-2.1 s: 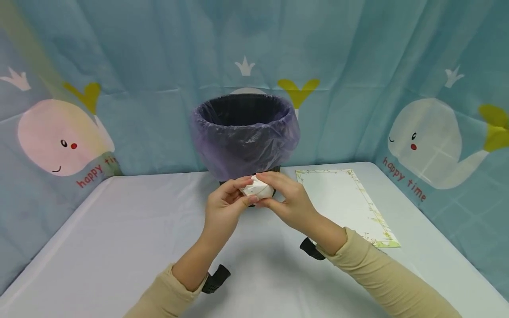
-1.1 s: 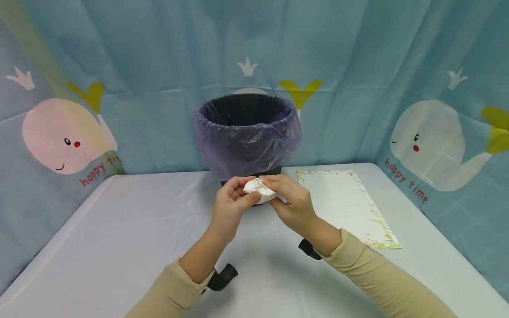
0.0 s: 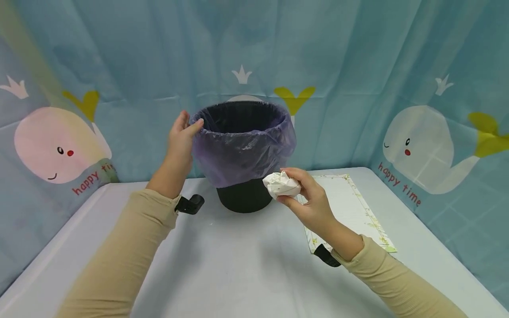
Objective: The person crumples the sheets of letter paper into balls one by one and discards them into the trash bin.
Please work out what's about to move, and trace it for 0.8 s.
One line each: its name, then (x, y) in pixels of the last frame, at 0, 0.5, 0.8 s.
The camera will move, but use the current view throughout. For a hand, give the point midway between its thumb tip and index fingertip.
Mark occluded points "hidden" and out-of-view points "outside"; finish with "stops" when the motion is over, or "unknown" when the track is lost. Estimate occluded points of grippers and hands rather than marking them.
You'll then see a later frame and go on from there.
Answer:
white crumpled paper ball: (281, 185) (287, 154) hidden
right hand: (277, 188) (282, 150) unknown

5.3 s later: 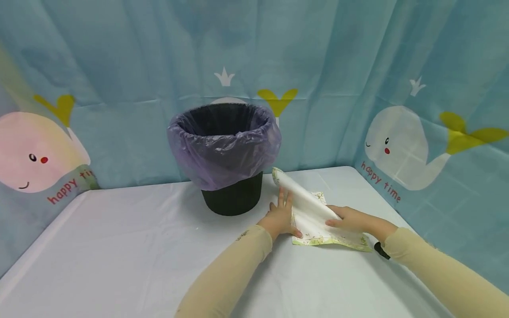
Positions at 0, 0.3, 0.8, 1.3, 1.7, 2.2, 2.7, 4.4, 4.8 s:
letter paper with green floral border: (315, 215) (303, 213) (301, 213) (284, 215) (257, 210) (242, 207) (226, 206) (234, 209) (229, 213)
left hand: (292, 215) (289, 214) (289, 212) (270, 213) (247, 205) (237, 204) (213, 201) (225, 203) (226, 211)
right hand: (320, 219) (314, 230) (323, 220) (299, 213) (272, 207) (254, 204) (247, 187) (231, 209) (222, 201)

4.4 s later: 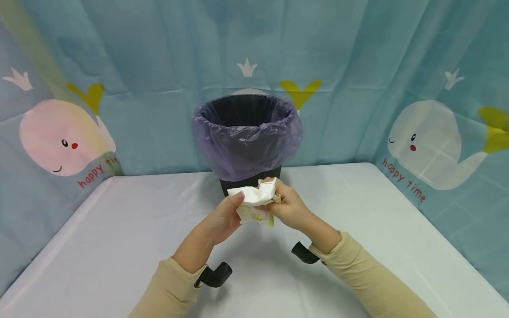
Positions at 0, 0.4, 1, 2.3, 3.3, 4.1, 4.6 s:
letter paper with green floral border: (257, 200) (253, 203) (256, 188) (255, 196) (260, 190) (260, 193) (261, 186)
left hand: (249, 193) (249, 201) (250, 182) (246, 178) (251, 186) (242, 189) (258, 194)
right hand: (253, 199) (245, 191) (245, 193) (247, 198) (257, 182) (254, 186) (262, 183)

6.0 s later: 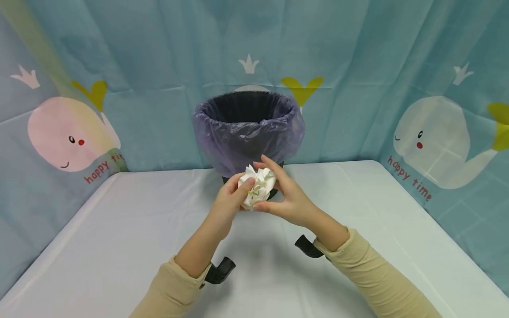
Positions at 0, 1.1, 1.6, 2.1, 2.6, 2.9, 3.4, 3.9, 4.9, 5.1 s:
letter paper with green floral border: (258, 186) (259, 195) (253, 195) (257, 197) (268, 188) (266, 188) (257, 183) (258, 183) (262, 192) (262, 194)
left hand: (248, 179) (253, 187) (248, 181) (244, 186) (252, 177) (254, 188) (249, 183) (248, 185) (252, 195) (252, 197)
right hand: (252, 180) (247, 198) (244, 197) (247, 198) (269, 181) (268, 177) (260, 170) (250, 181) (258, 201) (261, 203)

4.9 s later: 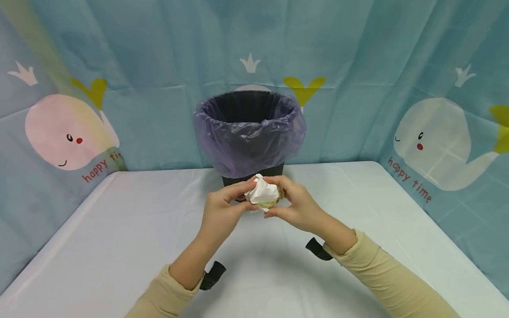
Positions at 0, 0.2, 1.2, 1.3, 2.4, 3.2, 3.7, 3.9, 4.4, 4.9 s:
letter paper with green floral border: (263, 193) (263, 195) (265, 184) (264, 184) (264, 196) (260, 185) (261, 179) (261, 182) (265, 184) (265, 187)
left hand: (253, 196) (253, 198) (254, 185) (252, 185) (256, 200) (252, 187) (245, 186) (245, 189) (248, 194) (251, 192)
right hand: (259, 201) (262, 203) (263, 179) (261, 184) (262, 196) (258, 181) (262, 181) (259, 181) (263, 180) (262, 185)

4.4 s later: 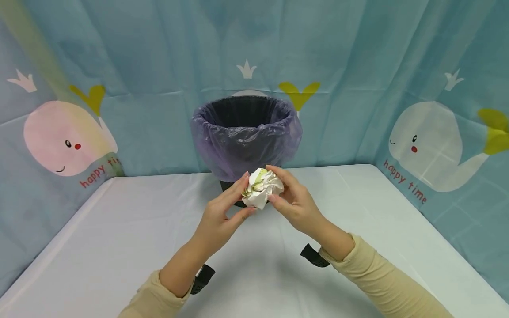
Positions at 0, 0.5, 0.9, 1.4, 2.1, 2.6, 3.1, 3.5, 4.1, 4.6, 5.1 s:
letter paper with green floral border: (262, 187) (262, 190) (265, 194) (264, 195) (253, 192) (255, 195) (254, 194) (254, 184) (257, 190) (268, 189) (288, 121)
left hand: (245, 197) (248, 195) (256, 198) (251, 189) (244, 191) (243, 196) (246, 198) (244, 187) (246, 195) (240, 180) (189, 108)
right hand: (260, 183) (259, 188) (261, 199) (261, 192) (253, 194) (253, 197) (252, 200) (256, 179) (250, 191) (265, 189) (287, 116)

